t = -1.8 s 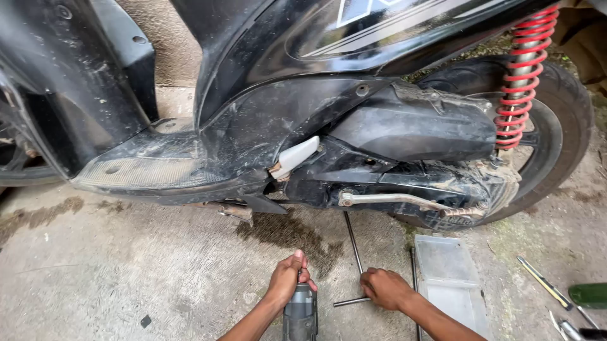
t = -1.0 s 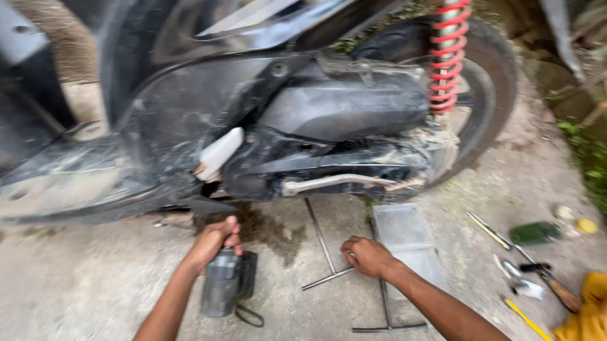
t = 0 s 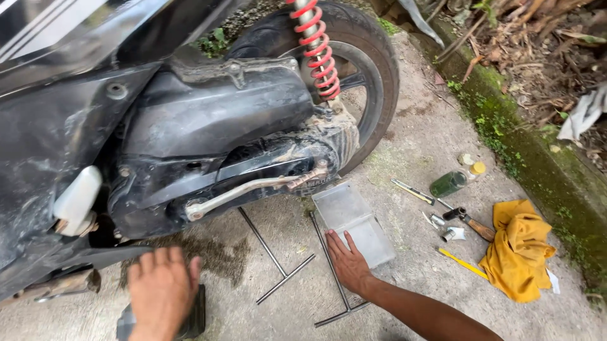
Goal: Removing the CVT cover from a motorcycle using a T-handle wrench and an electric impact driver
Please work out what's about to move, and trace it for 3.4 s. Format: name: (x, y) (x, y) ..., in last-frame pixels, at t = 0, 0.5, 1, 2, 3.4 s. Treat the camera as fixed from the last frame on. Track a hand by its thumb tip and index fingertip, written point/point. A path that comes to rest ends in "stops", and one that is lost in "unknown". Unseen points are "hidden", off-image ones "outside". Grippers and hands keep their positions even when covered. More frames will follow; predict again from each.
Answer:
long T-handle socket wrench: (332, 267) (332, 267) (333, 267) (222, 289) (216, 265)
clear plastic hinged box: (353, 225) (380, 213) (375, 217) stops
left hand: (198, 257)/(166, 260) (298, 280)/(296, 265) (283, 230)/(274, 213) (216, 224)/(237, 217) (282, 324)/(285, 334)
right hand: (337, 262)/(328, 239) (359, 248)/(351, 224) (330, 261)/(339, 255) (240, 264)/(229, 272) (280, 214)/(235, 213)

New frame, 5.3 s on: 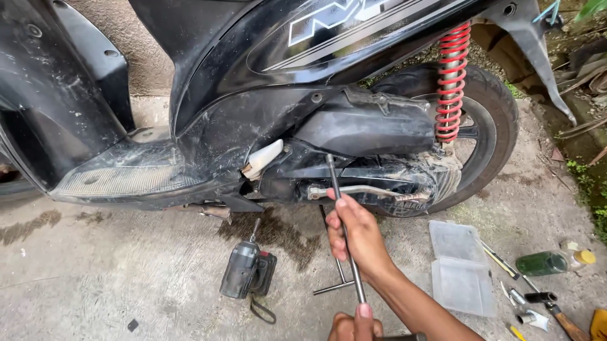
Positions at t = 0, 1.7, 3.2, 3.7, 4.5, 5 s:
long T-handle socket wrench: (348, 246) (339, 239) (322, 235) (327, 243) (331, 235) (330, 238)
left hand: (362, 308)/outside (352, 296)/(369, 323) (304, 302)/(340, 314) outside/(344, 304) (337, 198)/(338, 209) (328, 221)/(324, 225)
right hand: (339, 203)/(326, 190) (261, 312)/(284, 314) (378, 249)/(369, 223) (332, 232)/(316, 232) (337, 249)/(317, 244) (339, 250)/(323, 244)

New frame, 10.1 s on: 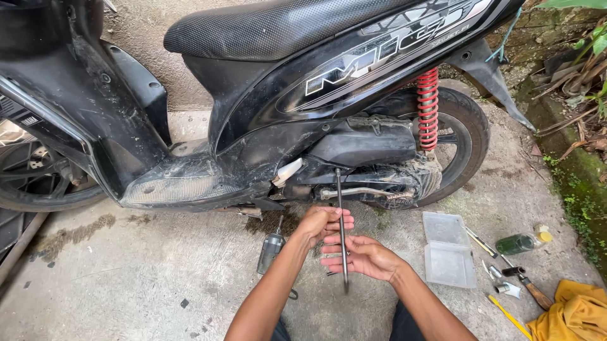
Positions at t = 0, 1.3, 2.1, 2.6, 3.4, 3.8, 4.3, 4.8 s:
long T-handle socket wrench: (342, 231) (339, 233) (337, 238) (339, 239) (338, 241) (345, 239) (346, 237) (346, 252)
left hand: (337, 215)/(347, 212) (334, 193)/(344, 202) (331, 195)/(341, 192) (339, 190)/(340, 197) (331, 196)/(342, 198) (328, 188)/(329, 174) (329, 182)/(334, 175) (333, 184)/(338, 183)
right hand: (348, 241)/(330, 243) (342, 242)/(334, 242) (341, 246)/(331, 245) (342, 245)/(334, 248) (344, 248)/(322, 240) (347, 241)/(342, 244) (347, 232)/(344, 253) (344, 257)/(343, 281)

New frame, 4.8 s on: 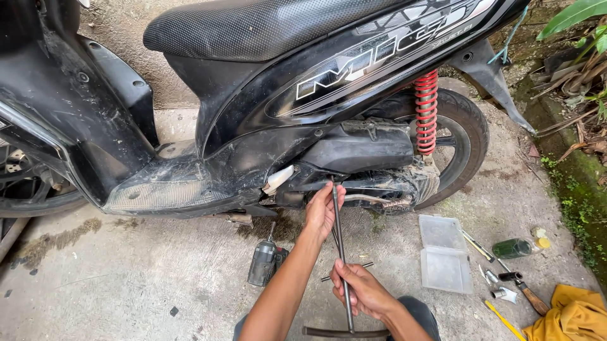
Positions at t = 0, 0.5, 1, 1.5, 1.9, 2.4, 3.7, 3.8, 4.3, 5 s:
long T-handle socket wrench: (341, 256) (345, 266) (354, 280) (393, 306) (423, 332) (358, 301) (309, 245) (308, 245) (309, 240) (309, 225)
long dark bolt: (333, 179) (333, 183) (353, 200) (430, 284) (462, 284) stops
left hand: (329, 185)/(334, 184) (329, 191)/(335, 191) (336, 216)/(340, 210) (413, 298)/(414, 296) (411, 288)/(409, 283) (347, 278)/(358, 281) (304, 293)/(288, 261) (306, 292)/(283, 265) (315, 280)/(321, 306) (322, 263)/(331, 260)
right hand: (339, 262)/(338, 286) (344, 280)/(345, 305) (352, 312)/(356, 333) (383, 336)/outside outside (360, 314)/(340, 324) (314, 231)/(318, 248) (312, 229)/(312, 245) (342, 263)/(324, 278) (243, 285)/(264, 275)

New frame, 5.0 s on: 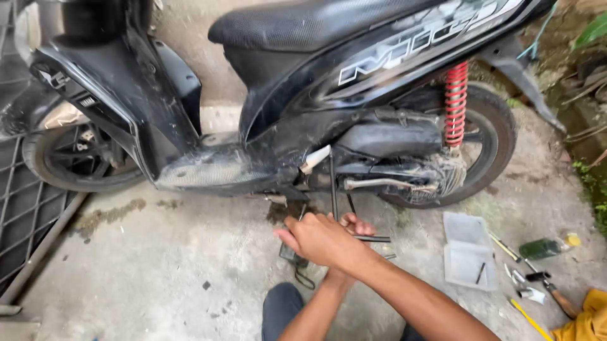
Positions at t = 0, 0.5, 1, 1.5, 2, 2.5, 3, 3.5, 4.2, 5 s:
long T-handle socket wrench: (334, 199) (327, 203) (320, 197) (326, 201) (327, 201) (325, 197) (325, 195) (323, 196) stops
left hand: (342, 240)/(350, 239) (332, 197)/(337, 206) (331, 202)/(323, 207) (333, 209)/(324, 214) (336, 211)/(328, 214) (336, 206)/(329, 210) (338, 206)/(333, 213) (333, 202)/(330, 210) (330, 205)/(327, 211) (326, 216)/(319, 220)
right hand: (279, 235)/(295, 233) (344, 184)/(336, 194) (321, 185)/(320, 191) (325, 186)/(321, 192) (325, 187)/(325, 191) (324, 186)/(323, 188) (322, 178)/(317, 184) (322, 181)/(320, 184) (318, 180)/(313, 187) (318, 192)/(314, 192)

